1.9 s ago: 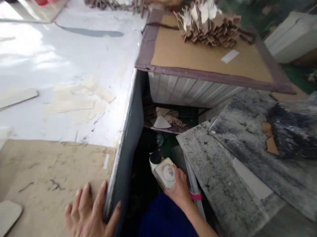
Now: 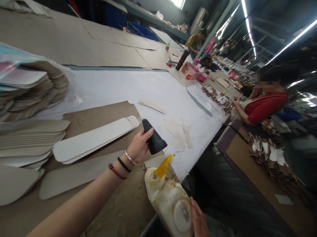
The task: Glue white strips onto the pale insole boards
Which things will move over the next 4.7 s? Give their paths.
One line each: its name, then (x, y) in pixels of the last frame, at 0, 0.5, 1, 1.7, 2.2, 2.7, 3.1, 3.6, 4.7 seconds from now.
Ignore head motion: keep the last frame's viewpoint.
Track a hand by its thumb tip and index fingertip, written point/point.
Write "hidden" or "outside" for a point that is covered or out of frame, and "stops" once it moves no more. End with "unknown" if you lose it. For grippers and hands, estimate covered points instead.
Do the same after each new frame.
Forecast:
cream plastic glue jug: (169, 203) hidden hidden (166, 199) (164, 198) (162, 197) (165, 198) (159, 183) (154, 184)
black cone cap: (154, 138) (155, 129) (154, 126) stops
yellow glue brush: hidden hidden hidden hidden hidden (154, 167) (160, 164) (146, 162) (148, 164)
yellow glue brush: (163, 167) hidden hidden (160, 163) (152, 162) (144, 161) (157, 160) (138, 156) (146, 158)
left hand: (155, 129)/(154, 129) (153, 121)/(154, 122) (156, 132)/(152, 122) (164, 167)/(163, 168) unknown

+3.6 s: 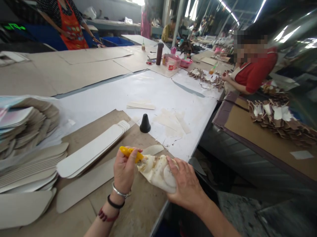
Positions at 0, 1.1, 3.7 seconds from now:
yellow glue brush: (136, 156) (141, 157) (145, 159)
yellow glue brush: (127, 152) (145, 149) (125, 154)
left hand: (137, 149)/(134, 150) (95, 163)/(81, 145) (126, 184)/(123, 165)
right hand: (172, 187)/(167, 158) (136, 158)/(139, 159) (137, 159)/(139, 153)

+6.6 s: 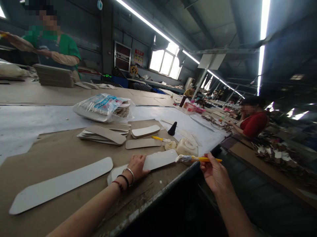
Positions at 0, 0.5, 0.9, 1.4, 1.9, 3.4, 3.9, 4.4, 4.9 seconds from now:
yellow glue brush: (197, 159) (177, 164) (168, 170) (148, 175) (105, 199) outside outside outside outside
pale insole board: (146, 165) (129, 183) (111, 204) outside outside outside stops
left hand: (149, 170)/(147, 156) (121, 196)/(118, 174) unknown
right hand: (206, 153)/(206, 155) (187, 156)/(187, 161) (177, 160)/(177, 167) (154, 163)/(155, 168) (116, 190)/(121, 187) outside/(74, 228) outside/(58, 231) outside (52, 236)/(57, 235)

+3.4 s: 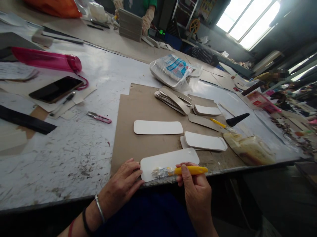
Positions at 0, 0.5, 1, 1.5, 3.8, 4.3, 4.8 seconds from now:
yellow glue brush: (179, 171) (170, 166) (169, 168) (172, 167) hidden hidden (196, 150)
bunch of white strips: hidden hidden hidden hidden outside outside (21, 190)
left hand: (141, 179)/(144, 173) (141, 178)/(144, 173) (141, 179)/(144, 173) (141, 179)/(145, 173) outside outside (46, 164)/(60, 151)
right hand: (183, 167)/(182, 164) (171, 161)/(172, 160) (171, 163)/(170, 163) (175, 162)/(174, 163) unknown

